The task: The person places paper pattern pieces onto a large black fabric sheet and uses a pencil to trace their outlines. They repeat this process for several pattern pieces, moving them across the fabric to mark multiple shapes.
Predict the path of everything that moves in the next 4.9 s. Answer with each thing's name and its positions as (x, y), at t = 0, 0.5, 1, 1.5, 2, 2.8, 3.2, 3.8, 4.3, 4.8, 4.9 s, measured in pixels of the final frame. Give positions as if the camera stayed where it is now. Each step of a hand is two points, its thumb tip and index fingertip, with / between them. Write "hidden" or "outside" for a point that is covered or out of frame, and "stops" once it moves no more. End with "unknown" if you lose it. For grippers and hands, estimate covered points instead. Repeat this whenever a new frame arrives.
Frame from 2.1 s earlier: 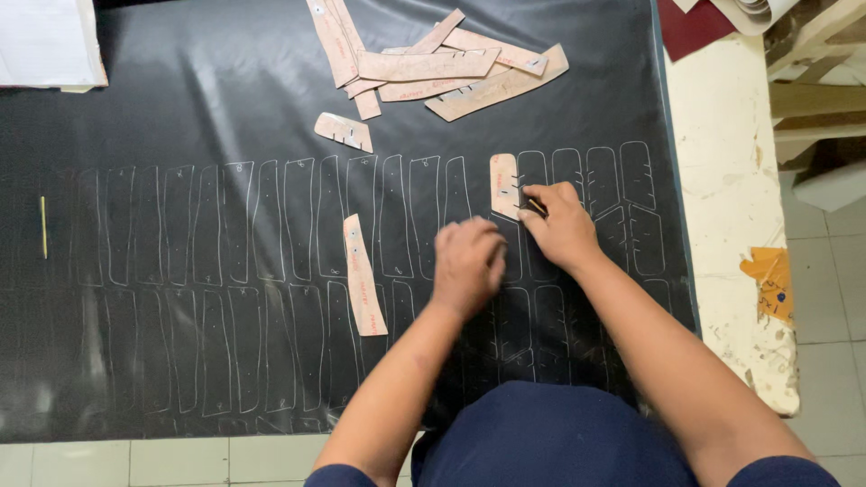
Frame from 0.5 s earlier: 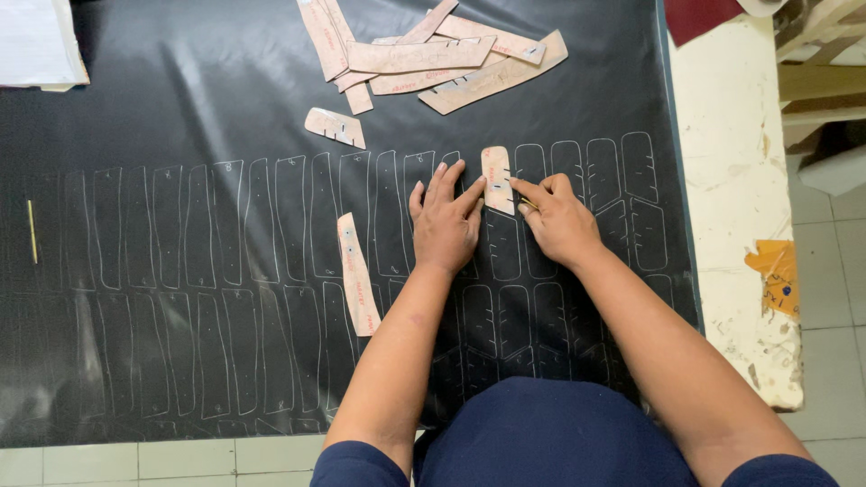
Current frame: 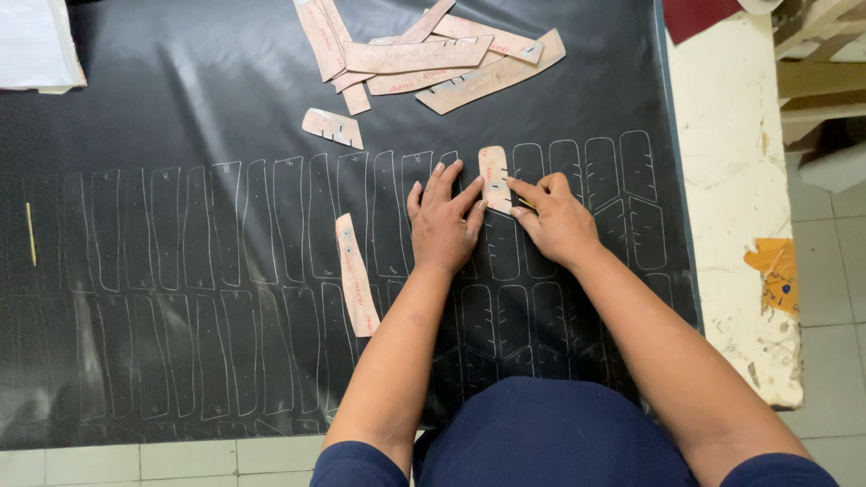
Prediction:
thin yellow pencil: (524, 202) (523, 202) (507, 161) (505, 151) (504, 141) (526, 183) (537, 202) (539, 216) (518, 211) (527, 195) (535, 183)
left hand: (484, 204)/(482, 180) (487, 205)/(489, 189) (526, 230)/(493, 192) (527, 232)/(495, 194) (524, 223)/(495, 192) (490, 212)/(507, 202) (493, 207)/(505, 201) (491, 201)/(495, 200) stops
right hand: (514, 212)/(512, 181) (516, 215)/(513, 185) (501, 160)/(502, 160) (482, 168)/(487, 168) (500, 140)/(503, 139) (524, 184)/(523, 179) (530, 204)/(530, 201) (533, 219)/(533, 215) (510, 215)/(507, 208) (521, 196)/(518, 192) (531, 182)/(526, 183)

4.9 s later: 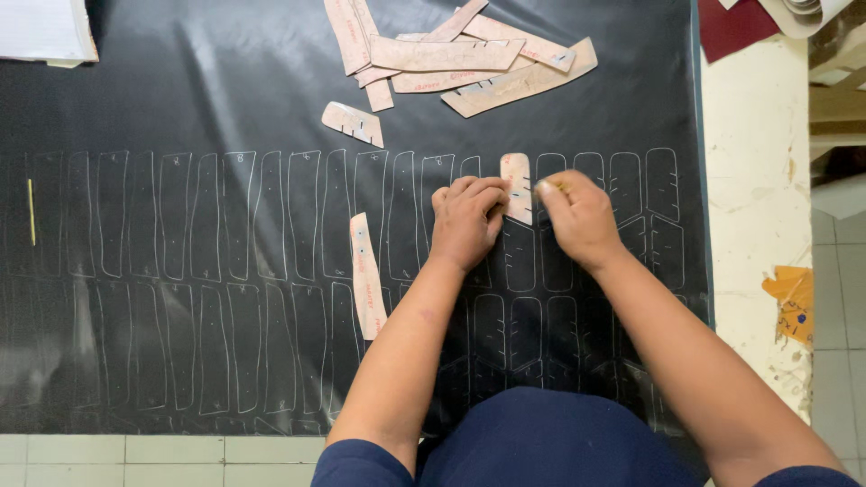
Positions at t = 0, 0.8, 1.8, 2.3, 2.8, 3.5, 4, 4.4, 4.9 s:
small notched paper pattern piece with rounded end: (517, 187) (507, 181) (600, 169) (632, 123) (623, 129) stops
thin yellow pencil: (551, 187) (537, 188) (636, 140) (683, 117) (670, 132) (653, 154) (657, 153) (657, 156) hidden
left hand: (504, 207)/(504, 200) (485, 196)/(481, 166) (468, 202)/(468, 179) (461, 205)/(462, 184) (580, 173)/(586, 145) (608, 157)/(611, 120) (611, 157)/(611, 122) (613, 156)/(618, 127) (638, 169)/(618, 141)
right hand: (547, 185)/(541, 186) (533, 198)/(525, 187) (616, 167)/(623, 149) (657, 127)/(662, 113) (636, 159)/(640, 131) (639, 159)/(632, 137) (641, 159)/(635, 136) (636, 162)/(634, 138) (681, 100)/(672, 100)

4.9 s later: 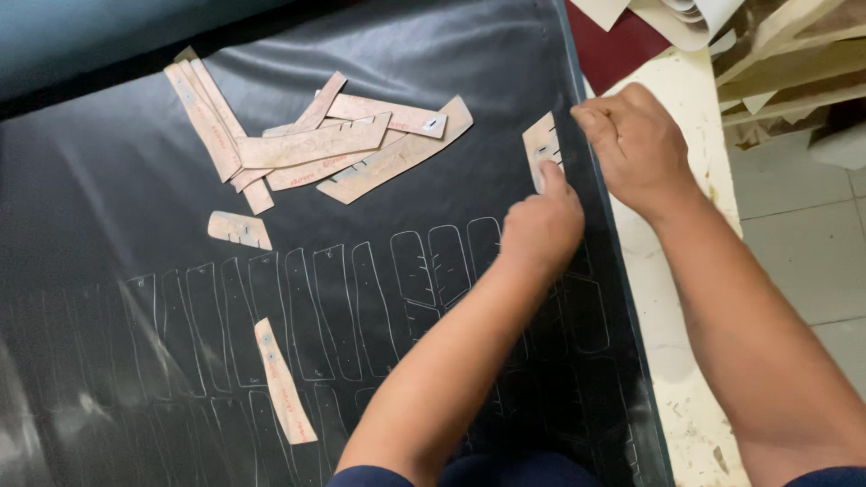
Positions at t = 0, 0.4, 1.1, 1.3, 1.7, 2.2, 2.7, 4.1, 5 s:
thin yellow pencil: hidden hidden (561, 102) (573, 96) (573, 111) (581, 139) (586, 154) hidden hidden
left hand: (570, 192)/(545, 165) (576, 218)/(551, 179) (567, 193)/(558, 181) (557, 192)/(556, 185) (551, 193)/(556, 186) (542, 192)/(553, 183) (540, 188)/(548, 164) (523, 187)/(541, 181) (531, 198)/(544, 185)
right hand: (587, 123)/(582, 121) (534, 156)/(541, 161) (546, 105)/(551, 105) (564, 92)/(568, 94) (562, 113)/(564, 113) (571, 139)/(572, 136) (577, 156)/(576, 151) (554, 171)/(557, 174) (550, 157)/(548, 113)

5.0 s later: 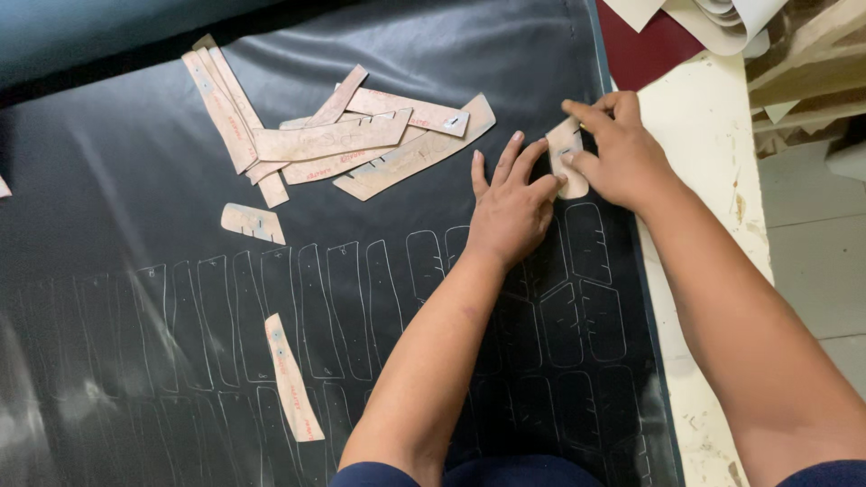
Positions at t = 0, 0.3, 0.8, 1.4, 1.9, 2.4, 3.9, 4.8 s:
small notched paper pattern piece with rounded end: (567, 157) (570, 163) (566, 98) (552, 93) (551, 90) stops
thin yellow pencil: hidden hidden hidden hidden hidden hidden (561, 97) (566, 60)
left hand: (548, 197)/(562, 185) (544, 199)/(555, 177) (540, 164)/(533, 128) (544, 132)/(541, 98) (542, 132)/(541, 93) (544, 134)/(542, 98) (587, 172)/(583, 168) (585, 144)/(577, 119)
right hand: (569, 156)/(568, 111) (567, 164)/(579, 120) (595, 99)/(596, 97) (587, 118)/(574, 97) (587, 119)/(570, 94) (586, 119)/(571, 93) (546, 103)/(554, 103) (548, 61)/(555, 60)

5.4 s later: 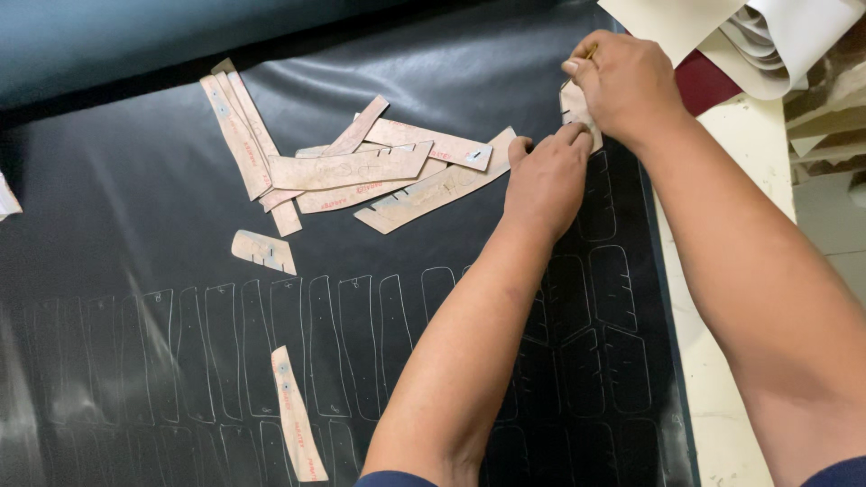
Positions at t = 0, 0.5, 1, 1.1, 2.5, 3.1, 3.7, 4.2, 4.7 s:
small notched paper pattern piece with rounded end: (578, 114) (582, 114) (581, 118) (581, 118) (563, 112) (505, 117) (504, 116) (506, 116) (493, 146)
thin yellow pencil: (587, 55) (619, 71) (630, 133) (630, 134) (675, 118) (624, 141) (640, 153) (633, 159) (674, 287)
left hand: (573, 159)/(589, 147) (567, 158)/(586, 149) (563, 155)/(578, 140) (563, 156)/(579, 137) (588, 180)/(589, 139) (557, 172)/(546, 125) (557, 175)/(545, 128) (555, 172)/(546, 126) (533, 195)/(523, 171)
right hand: (568, 61)/(577, 62) (610, 67)/(615, 68) (620, 126)/(628, 129) (617, 129)/(625, 133) (648, 106)/(654, 102) (594, 146)/(597, 144) (600, 160)/(603, 158) (600, 160)/(600, 158) (639, 284)/(642, 273)

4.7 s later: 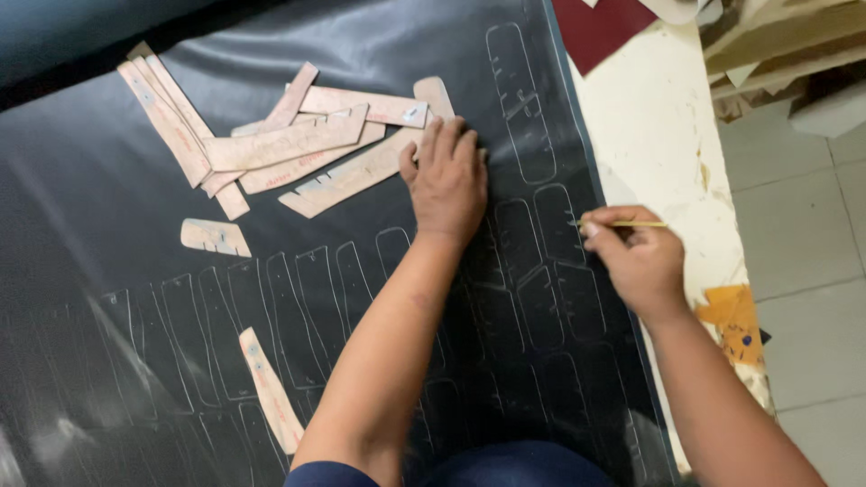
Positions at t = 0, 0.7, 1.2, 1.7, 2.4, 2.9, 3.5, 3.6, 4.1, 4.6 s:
small notched paper pattern piece with rounded end: (436, 108) (438, 103) (442, 94) (450, 141) (407, 313) (367, 328) stops
thin yellow pencil: (622, 225) (608, 250) (619, 277) (620, 281) (562, 251) (574, 247) (564, 244) (539, 242) (532, 239) (538, 254)
long curved tan pattern piece: (359, 173) (359, 173) (359, 173) (328, 196) (370, 179) stops
tapered pink pattern piece with white label: (365, 106) (365, 106) (365, 106) (344, 100) (379, 124) stops
left hand: (481, 153)/(468, 130) (464, 122)/(425, 110) (462, 120)/(425, 60) (432, 101)/(429, 92) (373, 298)/(370, 281) (342, 323)/(332, 308) stops
right hand: (591, 226)/(593, 216) (581, 251)/(580, 242) (590, 278)/(593, 269) (588, 277)/(590, 271) (540, 251)/(539, 245) (548, 248)/(550, 244) (537, 245)/(539, 241) (514, 245)/(516, 240) (509, 244)/(507, 238) (512, 260)/(512, 253)

